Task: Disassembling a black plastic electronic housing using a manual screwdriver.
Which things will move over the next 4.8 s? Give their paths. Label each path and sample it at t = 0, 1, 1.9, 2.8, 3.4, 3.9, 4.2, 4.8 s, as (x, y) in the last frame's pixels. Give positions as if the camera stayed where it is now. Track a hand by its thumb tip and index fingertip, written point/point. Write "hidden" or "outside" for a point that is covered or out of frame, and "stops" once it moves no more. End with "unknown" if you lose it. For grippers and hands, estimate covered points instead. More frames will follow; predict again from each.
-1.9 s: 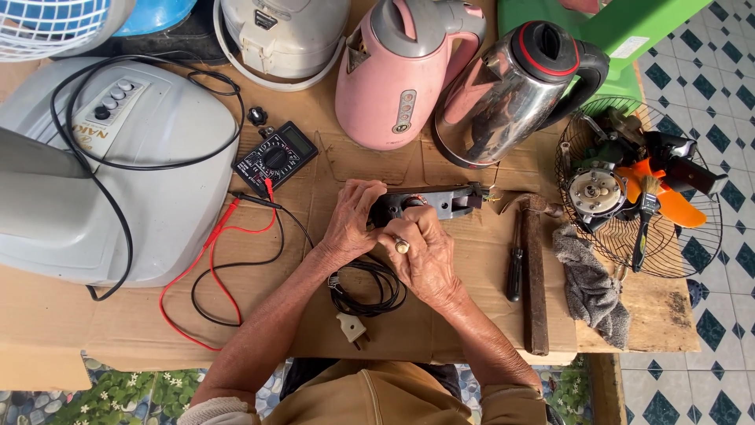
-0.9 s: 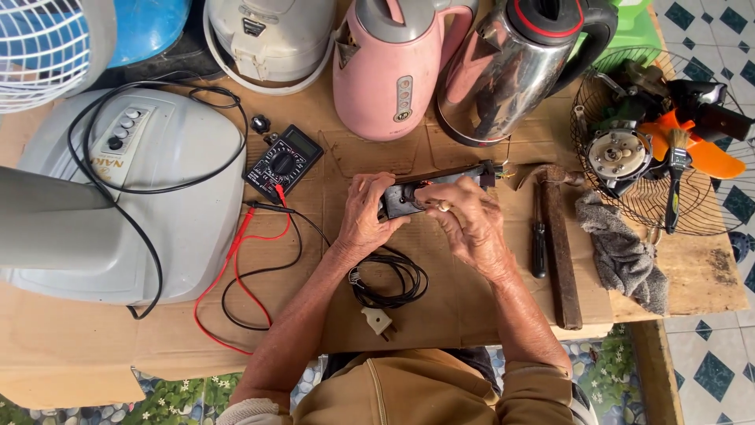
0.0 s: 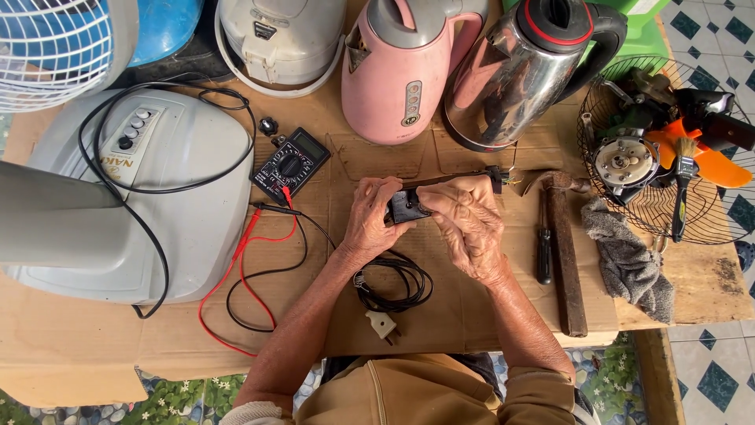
right hand: (428, 207)/(418, 193) (431, 207)/(442, 197) (428, 208)/(439, 201) (422, 206)/(426, 195) (425, 206)/(429, 182) (426, 207)/(421, 198) (417, 213)/(413, 199) (421, 206)/(433, 193)

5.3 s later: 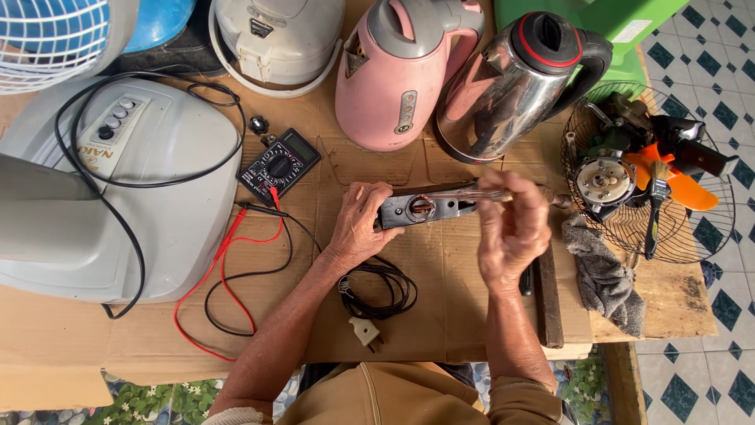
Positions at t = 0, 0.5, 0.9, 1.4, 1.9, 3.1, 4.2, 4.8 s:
clear-handled screwdriver with brass cap: (466, 195) (498, 200) (495, 203) (495, 204) (494, 205) (491, 228) (493, 218) (500, 215)
right hand: (483, 194)/(507, 175) (508, 199)/(530, 182) (494, 200)/(509, 192) (495, 203)/(507, 196) (493, 205)/(512, 201) (490, 232)/(503, 230) (496, 222)/(498, 215) (501, 218)/(497, 206)

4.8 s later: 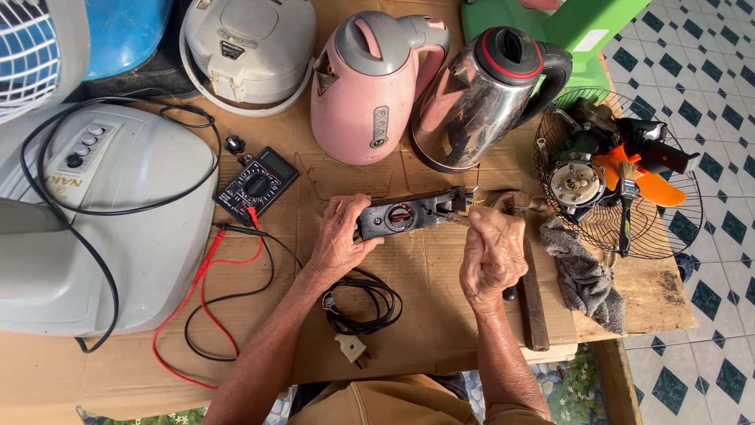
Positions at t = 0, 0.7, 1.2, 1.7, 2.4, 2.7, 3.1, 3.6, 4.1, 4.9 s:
right hand: (469, 224)/(465, 212) (473, 221)/(469, 211) (454, 217)/(469, 214) (469, 214)/(466, 209) (457, 230)/(460, 228) (465, 235)/(467, 228) (464, 242)/(461, 233) (473, 244)/(468, 235) (470, 246)/(466, 237) (457, 247)/(456, 232)

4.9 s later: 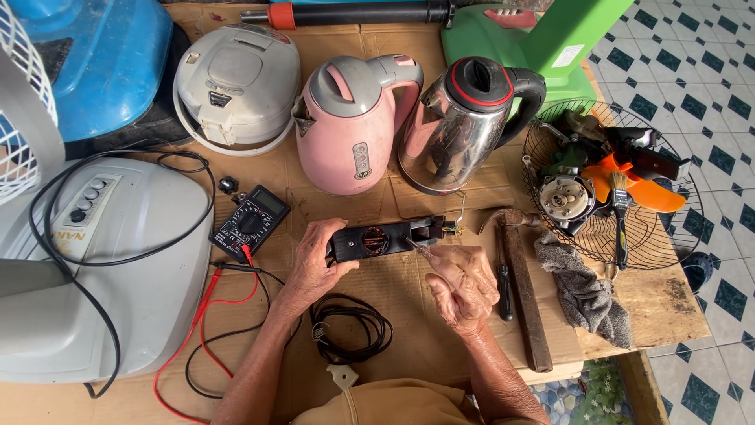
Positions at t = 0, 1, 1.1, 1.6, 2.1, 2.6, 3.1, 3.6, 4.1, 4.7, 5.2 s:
clear-handled screwdriver with brass cap: (436, 259) (438, 258) (438, 258) (439, 249) (441, 250) (448, 239) (444, 244) (443, 243) (443, 244) (429, 242) (426, 237)
right hand: (428, 275)/(427, 260) (439, 266)/(437, 268) (440, 265)/(438, 268) (450, 284)/(442, 249) (441, 255)/(462, 240) (448, 241)/(460, 230) (448, 248)/(454, 236) (447, 247)/(452, 235) (447, 248)/(452, 235) (421, 244)/(429, 238) (422, 236)/(431, 225)

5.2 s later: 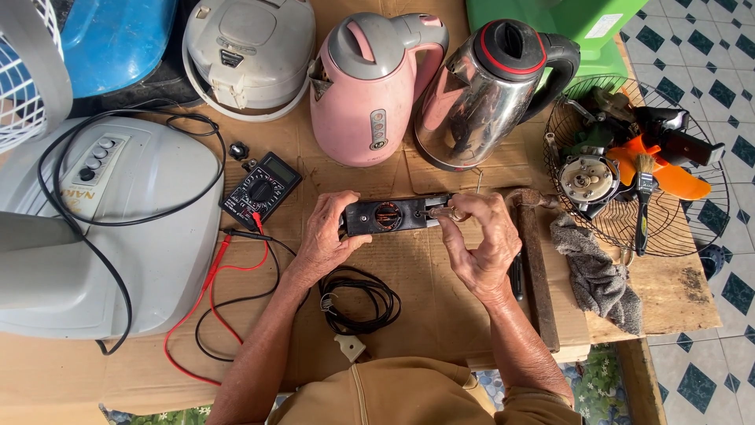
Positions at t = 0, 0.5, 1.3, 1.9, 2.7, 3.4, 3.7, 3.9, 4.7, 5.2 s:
clear-handled screwdriver with brass cap: (446, 214) (391, 216) (392, 215) (393, 215) hidden hidden hidden hidden hidden hidden
right hand: (441, 213)/(452, 200) (395, 216)/(402, 201) (393, 216)/(397, 202) (393, 215)/(397, 201) (367, 225)/(359, 213) (372, 229)/(352, 220) (364, 225)/(354, 218) (366, 223)/(349, 217) (371, 220)/(346, 215) (371, 221)/(342, 204)

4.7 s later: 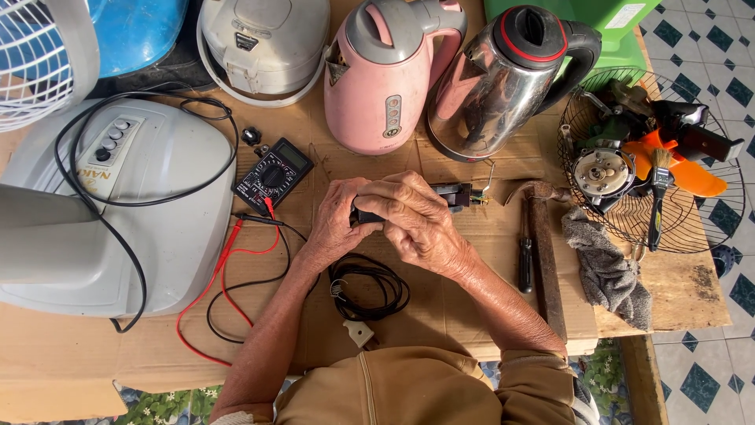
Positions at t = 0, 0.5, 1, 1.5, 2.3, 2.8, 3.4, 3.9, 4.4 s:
clear-handled screwdriver with brass cap: hidden hidden hidden (401, 205) (410, 208) (412, 210) (439, 224) (427, 232) (446, 237)
left hand: (388, 223)/(371, 186) (386, 226)/(369, 183) (385, 225)/(369, 178) (386, 227)/(370, 187) (385, 225)/(370, 187) (382, 223)/(371, 188) (385, 224)/(373, 194) (387, 227)/(378, 199) (383, 218)/(380, 202)
right hand: (384, 207)/(359, 201) (384, 207)/(356, 189) (385, 206)/(367, 180) (403, 207)/(397, 194) (430, 212)/(424, 210) (431, 216)/(423, 212) (442, 229)/(442, 220) (436, 235)/(433, 230) (453, 244)/(453, 234)

